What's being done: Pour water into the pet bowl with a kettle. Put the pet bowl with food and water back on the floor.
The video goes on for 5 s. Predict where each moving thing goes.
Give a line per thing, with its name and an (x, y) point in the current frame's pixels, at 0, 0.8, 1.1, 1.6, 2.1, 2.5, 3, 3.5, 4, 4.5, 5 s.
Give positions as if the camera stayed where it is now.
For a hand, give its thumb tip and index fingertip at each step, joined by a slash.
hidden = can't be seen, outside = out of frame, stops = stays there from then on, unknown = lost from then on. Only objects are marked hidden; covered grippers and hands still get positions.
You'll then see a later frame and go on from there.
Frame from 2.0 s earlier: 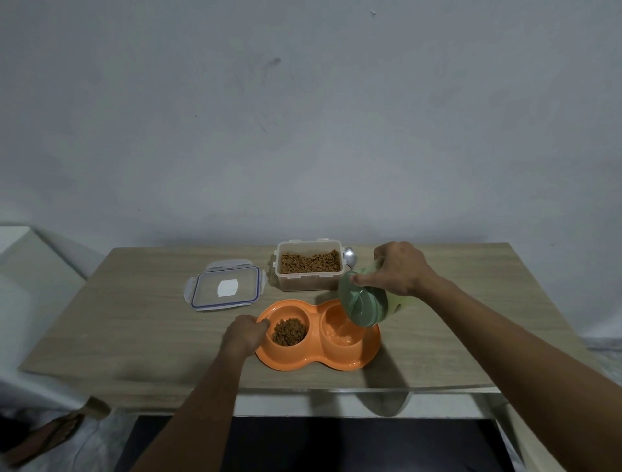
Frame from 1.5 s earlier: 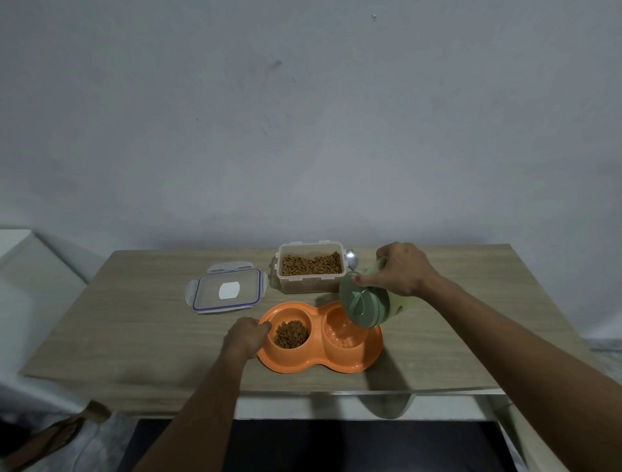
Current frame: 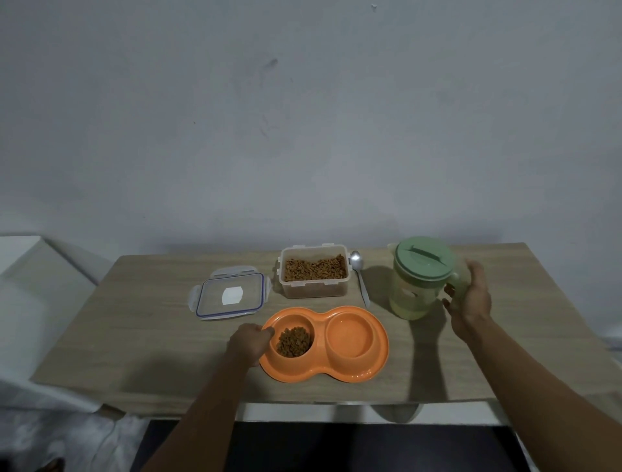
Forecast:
orange double pet bowl: (323, 345) (351, 355) (452, 385) outside outside outside outside outside outside (521, 363) (488, 362)
left hand: (269, 331)/(270, 345) (297, 333)/(293, 337) (399, 346)/(384, 345) outside outside outside outside outside (615, 345)/(598, 346) (499, 358)/(496, 359) (475, 355)/(464, 363)
right hand: (466, 257)/(449, 267) (419, 337)/(418, 359) (556, 392)/(545, 415) outside unknown

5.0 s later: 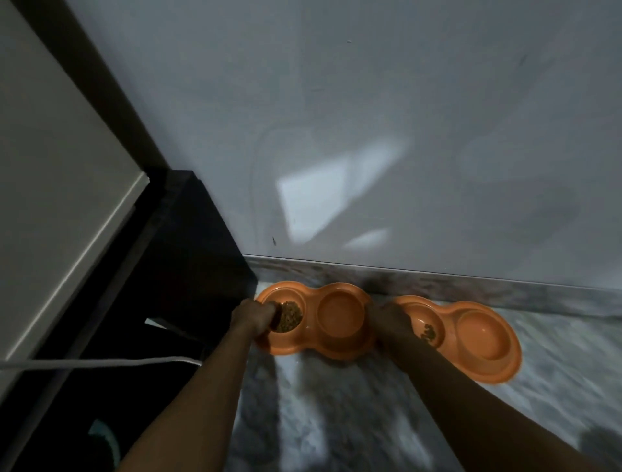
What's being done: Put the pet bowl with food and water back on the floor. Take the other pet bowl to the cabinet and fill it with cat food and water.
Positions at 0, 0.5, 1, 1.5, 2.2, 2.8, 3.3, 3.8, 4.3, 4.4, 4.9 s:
orange double pet bowl: (451, 336) (451, 336) (454, 339) (452, 339) (605, 313) hidden hidden hidden hidden hidden hidden
left hand: (275, 302)/(266, 317) (277, 307)/(266, 298) (403, 310)/(391, 303) (405, 324)/(396, 307) (483, 273)/(407, 281) unknown
right hand: (368, 299)/(371, 314) (357, 308)/(361, 317) (494, 319)/(510, 325) (510, 342)/(513, 347) outside unknown

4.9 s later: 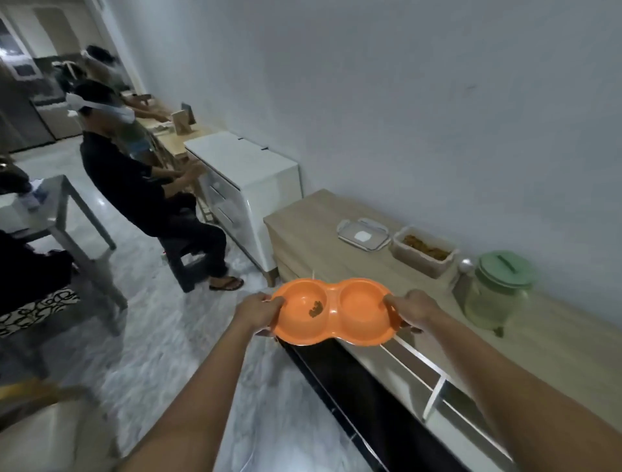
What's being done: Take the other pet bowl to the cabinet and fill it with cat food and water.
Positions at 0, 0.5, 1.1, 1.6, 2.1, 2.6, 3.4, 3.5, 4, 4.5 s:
orange double pet bowl: (334, 311) (378, 281) (392, 289) stops
clear container of cat food: (424, 251) (424, 251) (424, 251) (426, 249) (427, 252) (409, 240) (406, 232) (407, 233) (400, 244) (388, 236)
metal spoon: (460, 273) (460, 273) (460, 273) (464, 272) (477, 259) (438, 238) (429, 247) (427, 249) (426, 250) (428, 239)
left hand: (284, 298)/(274, 301) (348, 251)/(342, 255) (372, 250)/(363, 255) (412, 231)/(410, 236) (405, 232)/(410, 234) (392, 213)/(397, 213) (389, 205)/(394, 208) (390, 205)/(395, 209) (381, 215)/(384, 218) (368, 211)/(370, 214)
right hand: (383, 296)/(396, 313) (418, 287)/(425, 306) (437, 291)/(437, 306) (430, 267)/(453, 268) (448, 261)/(451, 259) (444, 221)/(442, 222) (435, 226)/(431, 231) (429, 228)/(424, 234) (435, 229)/(425, 235) (440, 218)/(428, 222)

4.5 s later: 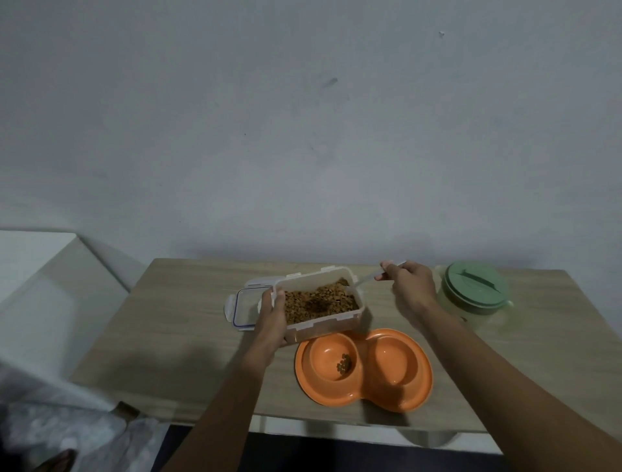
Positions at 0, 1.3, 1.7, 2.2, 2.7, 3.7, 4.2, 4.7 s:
clear container of cat food: (318, 304) (313, 297) (316, 296) (325, 303) (328, 313) (295, 300) (326, 303) (336, 315)
metal spoon: (362, 281) (354, 268) (354, 286) (372, 297) (365, 291) (357, 300) (340, 285) (343, 298)
left hand: (279, 288)/(274, 286) (277, 282)/(277, 280) (281, 283)/(279, 276) (287, 285)/(285, 280) (290, 291)/(290, 287) (260, 295)/(258, 289) (288, 287)/(292, 281) (299, 291)/(299, 286)
right hand: (385, 262)/(377, 273) (364, 270)/(362, 264) (355, 274)/(354, 278) (386, 280)/(382, 286) (390, 270)/(383, 279) (376, 284)/(373, 287) (362, 272)/(359, 275) (364, 277)/(360, 289)

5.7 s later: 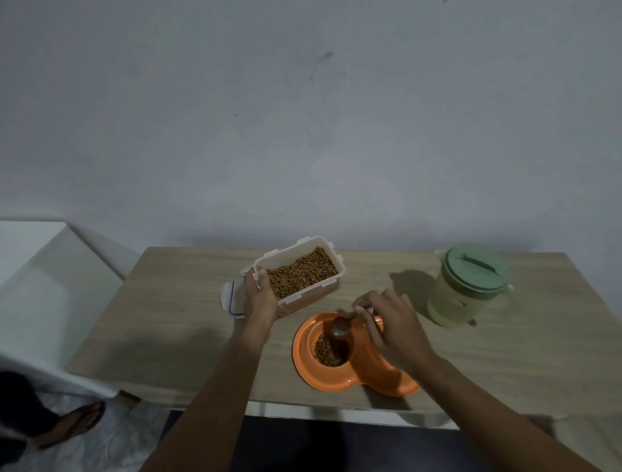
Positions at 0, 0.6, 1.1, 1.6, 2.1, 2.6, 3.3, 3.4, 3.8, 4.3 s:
pitcher with green lid: (466, 285) (466, 285) (466, 285) (466, 285) (466, 285) (467, 286) (471, 287) (470, 284) (465, 277) (442, 300)
clear container of cat food: (298, 274) (333, 260) (349, 270) stops
metal spoon: (350, 320) (412, 250) (401, 252) (399, 253) (419, 285) stops
left hand: (260, 266)/(257, 266) (296, 241)/(299, 249) (318, 252)/(318, 267) (313, 254)/(314, 266) (320, 309)/(304, 327) (306, 331)/(308, 344) (307, 330)/(306, 337) (307, 330)/(306, 337) (308, 331)/(308, 339) (305, 334)/(306, 345)
right hand: (359, 307)/(355, 310) (407, 275)/(411, 266) (397, 284)/(402, 277) (391, 286)/(394, 278) (462, 324)/(455, 329) (523, 268)/(508, 290) (507, 258)/(500, 271) (507, 253)/(503, 268) (491, 240)/(521, 261) (432, 268)/(465, 272)

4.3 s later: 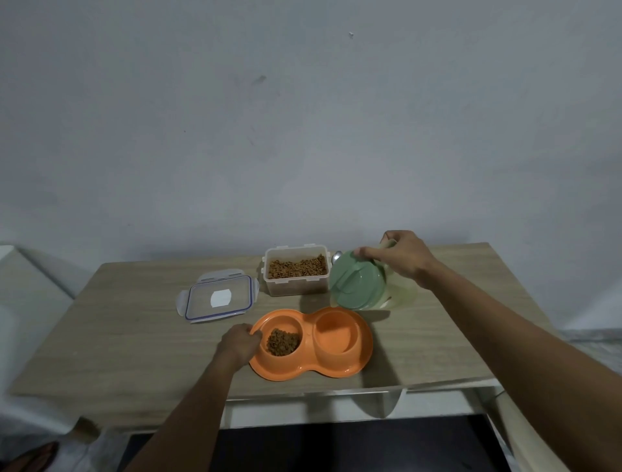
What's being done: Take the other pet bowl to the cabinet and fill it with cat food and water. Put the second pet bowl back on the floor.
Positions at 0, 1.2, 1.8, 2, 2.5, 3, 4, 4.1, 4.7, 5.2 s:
orange double pet bowl: (310, 343) (310, 343) (310, 343) (310, 343) (310, 343) (310, 343) (310, 343) (310, 343) (312, 344) (419, 357)
pitcher with green lid: (369, 281) (363, 289) (364, 288) (364, 288) (365, 287) (367, 286) (410, 274) stops
left hand: (258, 330)/(259, 341) (258, 329)/(261, 338) (258, 329)/(260, 338) (259, 330)/(261, 338) (258, 329)/(260, 338) (258, 330)/(260, 339) (258, 330)/(262, 339) (258, 331)/(263, 337) (262, 331)/(260, 339) (369, 327)/(355, 331)
right hand: (355, 252)/(384, 254) (338, 267)/(366, 258) (336, 268)/(364, 257) (335, 269)/(363, 258) (336, 267)/(364, 256) (344, 261)/(373, 256) (441, 253)/(432, 275) (451, 260)/(432, 276) (367, 325)/(365, 342) (492, 350)/(492, 368)

